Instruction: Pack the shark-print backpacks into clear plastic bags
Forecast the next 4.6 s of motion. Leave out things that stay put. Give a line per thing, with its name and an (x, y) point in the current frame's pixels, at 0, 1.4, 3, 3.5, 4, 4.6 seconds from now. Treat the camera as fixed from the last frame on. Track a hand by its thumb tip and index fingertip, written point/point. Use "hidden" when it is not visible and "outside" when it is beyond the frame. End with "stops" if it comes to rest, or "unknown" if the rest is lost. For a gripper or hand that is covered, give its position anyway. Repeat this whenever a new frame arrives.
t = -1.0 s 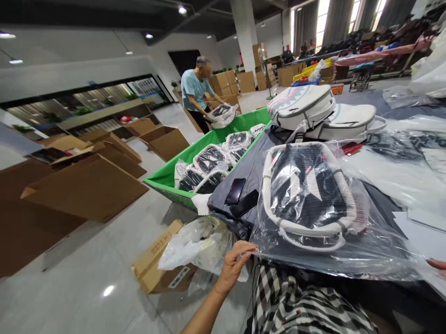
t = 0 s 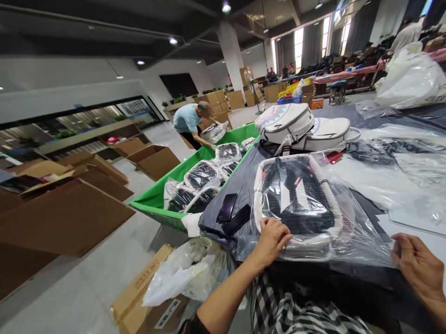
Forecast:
left hand: (292, 234)/(290, 239) (299, 234)/(293, 240) (272, 229)/(272, 232) (270, 229)/(267, 230) (270, 230)/(266, 231) (275, 228)/(273, 232)

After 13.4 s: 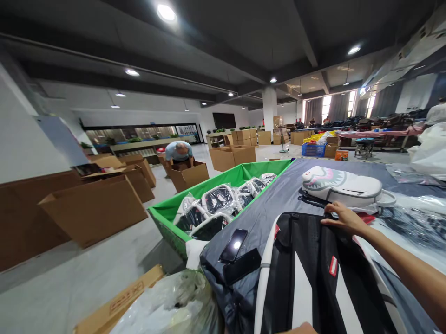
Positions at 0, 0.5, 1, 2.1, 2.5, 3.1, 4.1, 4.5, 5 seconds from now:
white shark-print backpack: (321, 278) (319, 276) (329, 319) (319, 281) (325, 278) (314, 261) (314, 275) (315, 275) (318, 290)
right hand: (319, 217)/(324, 214) (326, 236)/(325, 224) (331, 255)/(325, 245) (325, 228)/(320, 228) (339, 233)/(332, 224) (281, 218)/(284, 214) (318, 258)/(310, 252) (308, 326)/(310, 331) (320, 307)/(310, 301)

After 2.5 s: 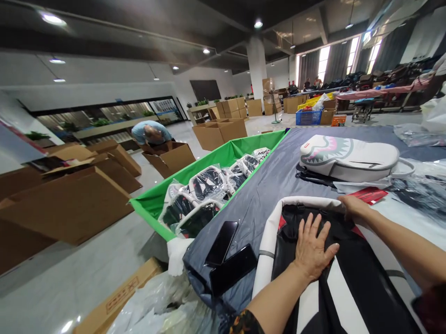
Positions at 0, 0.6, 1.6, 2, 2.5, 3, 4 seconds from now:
white shark-print backpack: (331, 269) (318, 252) (321, 274) (323, 279) (328, 297) (331, 291) (322, 269)
left hand: (337, 243)/(326, 223) (329, 244)/(329, 221) (339, 302)/(331, 295) (324, 292)/(333, 279) (329, 308)/(324, 267) (357, 296)/(348, 254) (351, 297)/(346, 259)
right hand: (344, 214)/(337, 205) (278, 204)/(281, 198) (326, 255)/(315, 244) outside (332, 322)/(318, 312) (354, 253)/(345, 246) outside

